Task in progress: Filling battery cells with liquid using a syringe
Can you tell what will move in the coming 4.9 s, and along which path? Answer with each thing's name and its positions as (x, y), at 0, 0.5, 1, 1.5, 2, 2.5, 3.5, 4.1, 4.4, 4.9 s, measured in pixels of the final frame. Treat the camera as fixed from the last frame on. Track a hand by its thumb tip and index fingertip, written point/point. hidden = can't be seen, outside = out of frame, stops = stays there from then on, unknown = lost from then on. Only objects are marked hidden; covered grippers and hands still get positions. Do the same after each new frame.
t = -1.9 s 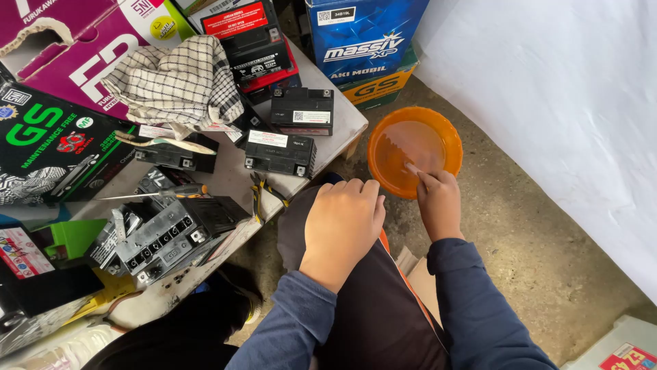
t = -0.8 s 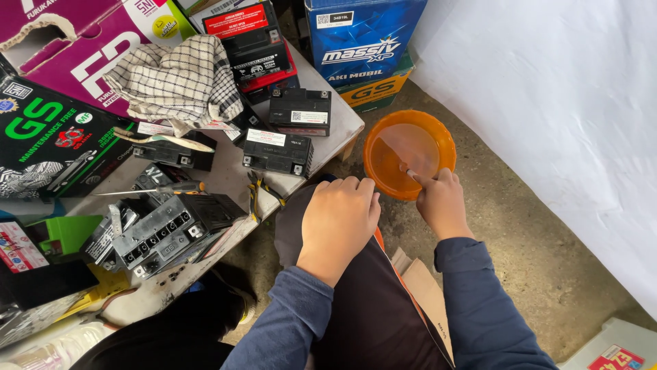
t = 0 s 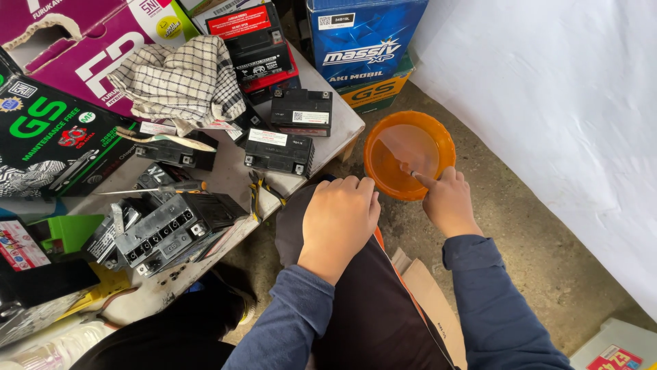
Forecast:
clear plastic syringe: (413, 174) (415, 174) (417, 174) (418, 174) (418, 165) (399, 150) (213, 269) (12, 272) (30, 269) (40, 265)
left hand: (372, 194)/(367, 195) (370, 196)/(365, 197) (368, 196)/(364, 197) (368, 196)/(364, 200) (365, 195)/(362, 198) (356, 187)/(364, 163) (235, 282)/(202, 241) (45, 284)/(1, 243) (56, 281)/(24, 243) (66, 277)/(41, 243)
right hand: (432, 193)/(419, 180) (436, 190)/(419, 177) (435, 188)/(420, 176) (435, 187)/(419, 176) (436, 171)/(426, 150) (423, 162)/(422, 133) (210, 262)/(181, 214) (75, 237)/(49, 215) (81, 227)/(56, 210) (75, 233)/(45, 216)

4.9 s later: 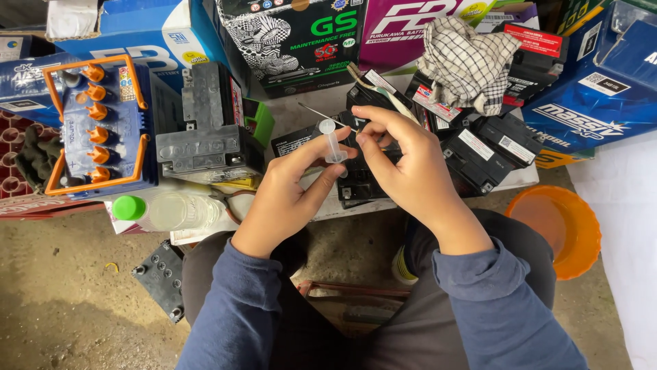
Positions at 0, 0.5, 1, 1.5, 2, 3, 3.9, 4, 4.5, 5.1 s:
clear plastic syringe: (334, 147) (349, 152) (347, 161) (348, 160) (346, 162) stops
left hand: (342, 169)/(349, 131) (349, 174)/(359, 153) (355, 176)/(356, 158) (345, 174)/(351, 136) stops
right hand: (363, 137)/(354, 111) (372, 135)/(360, 113) (361, 150)/(342, 139) (381, 144)/(342, 136) (387, 142)/(341, 139) (391, 144)/(340, 144) (387, 145)/(340, 146) stops

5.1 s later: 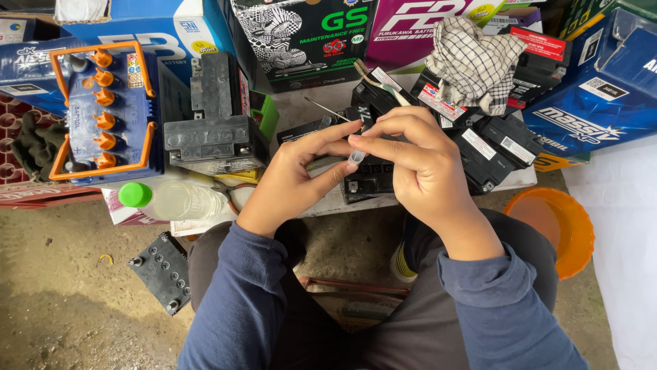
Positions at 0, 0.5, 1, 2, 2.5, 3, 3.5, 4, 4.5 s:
left hand: (356, 167)/(360, 124) (356, 167)/(361, 123) (356, 166)/(361, 123) (356, 166)/(360, 123) (356, 167)/(359, 121) (356, 166)/(359, 119) (355, 165)/(358, 118) (352, 168)/(351, 107) (356, 204)/(354, 131)
right hand: (395, 136)/(353, 140) (395, 136)/(353, 141) (393, 137)/(352, 143) (393, 140)/(351, 144) (393, 140)/(350, 145) (397, 143)/(350, 144) (395, 144)/(349, 144) (393, 150)/(345, 146) (355, 166)/(352, 150)

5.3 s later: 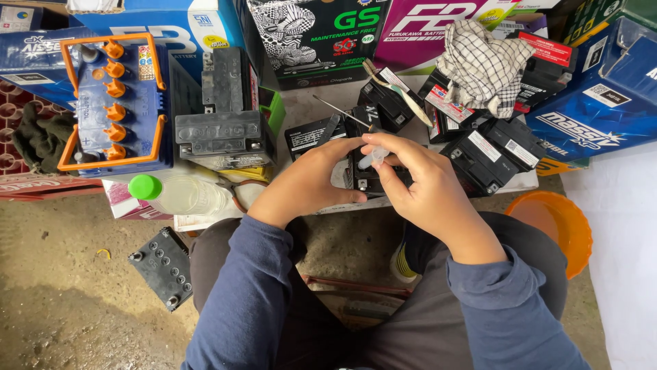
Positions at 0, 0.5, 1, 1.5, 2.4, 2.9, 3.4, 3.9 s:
clear plastic syringe: (374, 157) (411, 152) (563, 208) (569, 244) (524, 255) (543, 248) (540, 247) (533, 245)
left hand: (362, 202)/(369, 140) (367, 205)/(354, 114) (452, 236)/(467, 220) (561, 304)/(576, 297) (553, 267)/(548, 255) (555, 263)/(549, 256) stops
right hand: (378, 164)/(367, 138) (417, 159)/(412, 142) (569, 216)/(589, 216) (567, 260)/(582, 259) (530, 268)/(531, 269) (546, 262)/(553, 260) (539, 261)/(545, 259) (534, 255)/(537, 249)

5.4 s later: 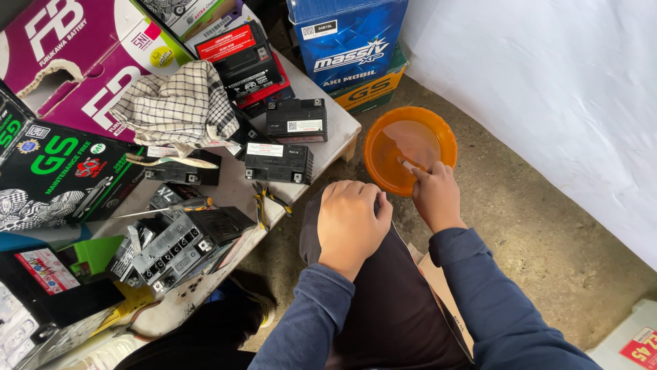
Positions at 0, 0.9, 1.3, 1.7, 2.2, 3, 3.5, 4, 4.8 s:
clear plastic syringe: (409, 166) (411, 169) (410, 169) (410, 170) (409, 171) (413, 160) (405, 150) (405, 150) (390, 131)
left hand: (379, 197)/(376, 195) (376, 198)/(376, 198) (375, 198)/(376, 197) (376, 200)/(377, 197) (376, 200)/(377, 196) (371, 196)/(373, 184) (393, 166)/(405, 132) (404, 155)/(412, 141) (398, 144)/(398, 113)
right hand: (421, 182)/(413, 173) (425, 185)/(413, 174) (425, 187)/(413, 174) (422, 187)/(412, 174) (418, 190)/(410, 174) (425, 168)/(421, 161) (422, 156)/(414, 152) (422, 152)/(418, 149) (439, 148)/(445, 114)

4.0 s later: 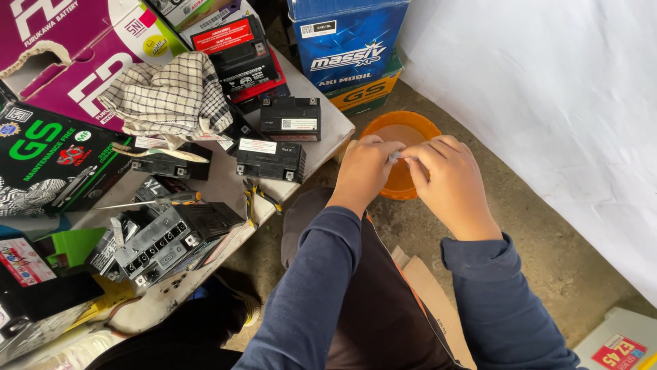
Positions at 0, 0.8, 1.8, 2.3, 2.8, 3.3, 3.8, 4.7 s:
clear plastic syringe: (394, 156) (380, 137) (132, 269) (48, 283) (44, 281) (57, 280) (70, 276) (51, 289)
left hand: (393, 161)/(402, 148) (388, 150)/(389, 120) (162, 278)/(146, 247) (72, 290)/(63, 268) (65, 292)/(64, 279) (78, 290)/(57, 264) (89, 287)/(75, 275) (99, 284)/(80, 272)
right hand: (411, 159)/(407, 156) (427, 156)/(435, 124) (219, 198)/(195, 171) (80, 231)/(58, 213) (65, 236)/(32, 222) (69, 236)/(36, 222) (63, 241)/(31, 227) (35, 259)/outside

